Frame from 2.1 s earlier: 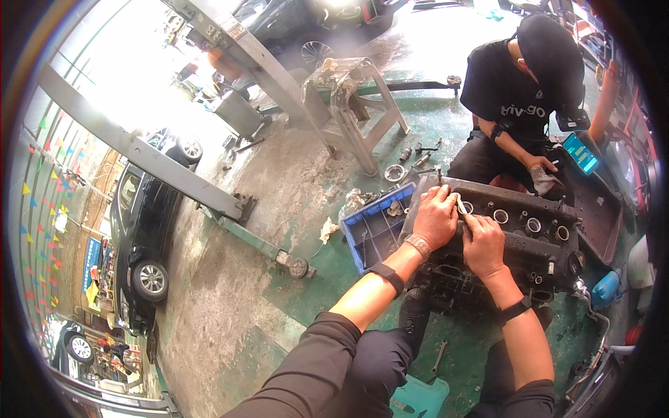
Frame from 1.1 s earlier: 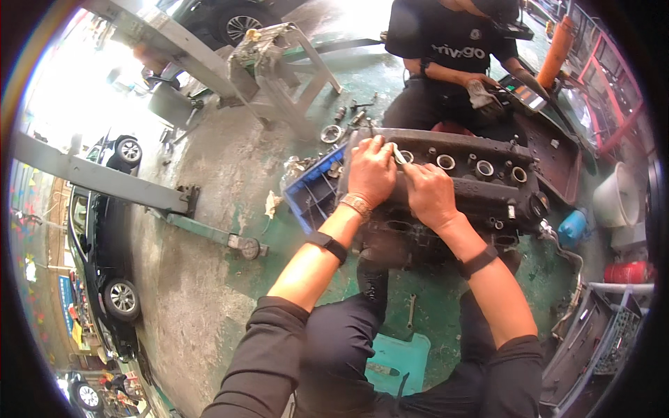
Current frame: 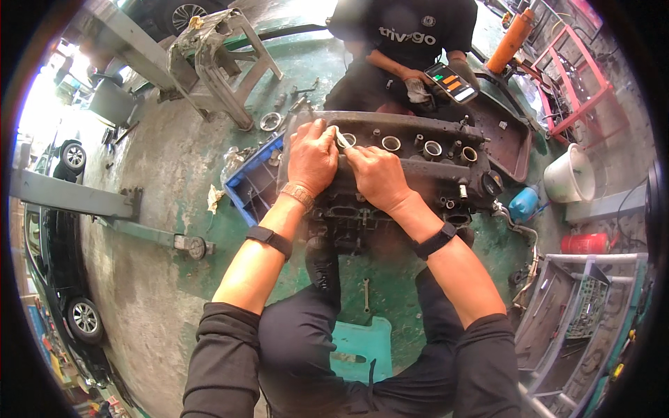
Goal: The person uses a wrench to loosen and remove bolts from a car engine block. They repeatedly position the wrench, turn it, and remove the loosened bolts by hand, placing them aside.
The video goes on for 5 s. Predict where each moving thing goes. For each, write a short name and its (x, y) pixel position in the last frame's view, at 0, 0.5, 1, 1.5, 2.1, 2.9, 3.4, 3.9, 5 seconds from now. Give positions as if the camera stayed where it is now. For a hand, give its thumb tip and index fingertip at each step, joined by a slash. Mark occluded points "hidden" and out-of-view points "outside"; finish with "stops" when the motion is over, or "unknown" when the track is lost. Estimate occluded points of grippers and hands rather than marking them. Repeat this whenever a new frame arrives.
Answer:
silver combination wrench: (348, 147) (355, 145) (367, 139) (371, 135) (421, 143) (395, 157) (388, 156) (381, 155) (385, 171)
right hand: (355, 162)/(351, 153) (365, 151)/(367, 154) (378, 146)/(381, 139) (385, 139)/(383, 130) (432, 154)/(433, 145) (402, 168)/(402, 154) (384, 166)/(387, 157) (370, 164)/(375, 154) (382, 188)/(387, 188)

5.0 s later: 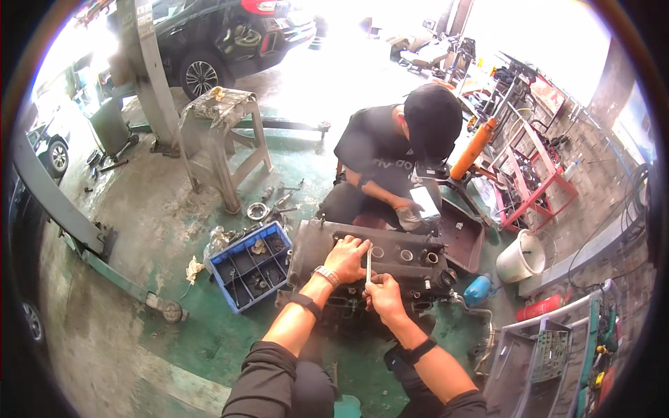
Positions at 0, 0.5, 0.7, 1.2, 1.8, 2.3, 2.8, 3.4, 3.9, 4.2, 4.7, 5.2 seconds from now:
silver combination wrench: (369, 271) (367, 269) (365, 269) (359, 271) (360, 271) (360, 270) (360, 271) (360, 271) (360, 270) (359, 270) (362, 270) (395, 258)
left hand: (371, 273)/(368, 243) (364, 272)/(369, 242) (361, 245)/(359, 232) (303, 217)/(332, 216) (291, 218)/(329, 215) stops
right hand: (367, 283)/(370, 283) (365, 283)/(365, 284) (362, 285)/(360, 287) (355, 284)/(356, 285) (357, 284)/(358, 284) (357, 283)/(356, 284) (356, 283)/(357, 283) (357, 283)/(358, 283) (357, 282)/(357, 283) (357, 283)/(358, 283) (360, 283)/(360, 284) (402, 273)/(401, 267)

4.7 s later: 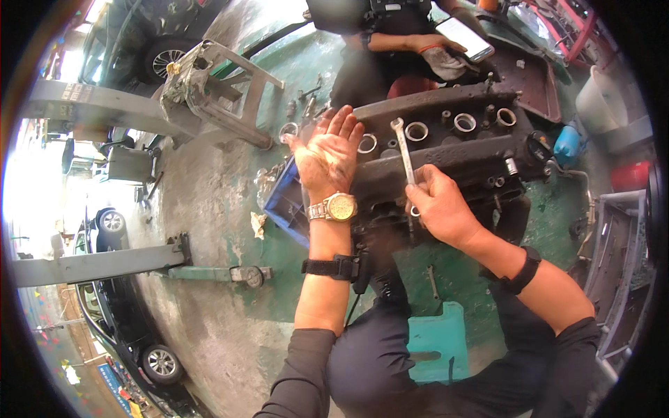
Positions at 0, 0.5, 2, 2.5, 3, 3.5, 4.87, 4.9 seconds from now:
silver combination wrench: (407, 166) (447, 135) (415, 159) (415, 155) (417, 156) (417, 150) (438, 130) (438, 130)
left hand: (285, 132)/(331, 108) (374, 124)/(376, 115) (388, 138)/(386, 124) unknown
right hand: (409, 187)/(411, 186) (466, 156)/(462, 146) (426, 183)/(425, 161) (428, 173)/(425, 155) (426, 170)/(423, 153) (426, 173)/(424, 160) (468, 136)/(474, 134) (470, 136)/(476, 134)

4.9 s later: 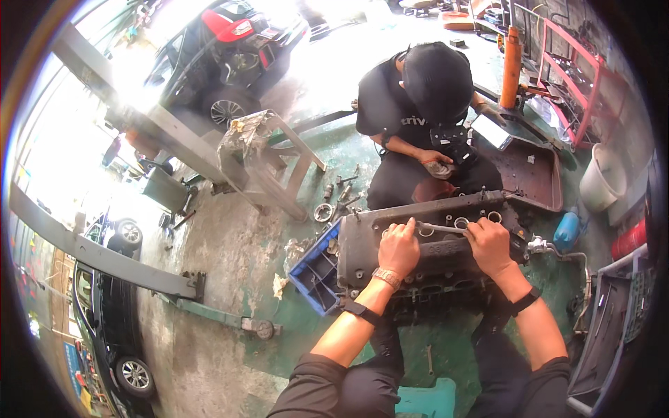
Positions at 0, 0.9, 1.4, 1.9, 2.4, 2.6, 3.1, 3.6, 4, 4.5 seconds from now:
silver combination wrench: (443, 228) (443, 236) (440, 240) (437, 240) (439, 228) (440, 223) (440, 229) (477, 225) (437, 241) (431, 242)
right hand: (466, 233)/(471, 231) (461, 239)/(460, 248) (458, 243)/(456, 249) (454, 245)/(452, 252) (460, 225)/(455, 228) (461, 215)/(457, 218) (454, 234)/(456, 232) (490, 234)/(488, 242) (449, 247)/(446, 253) (442, 250)/(439, 255)

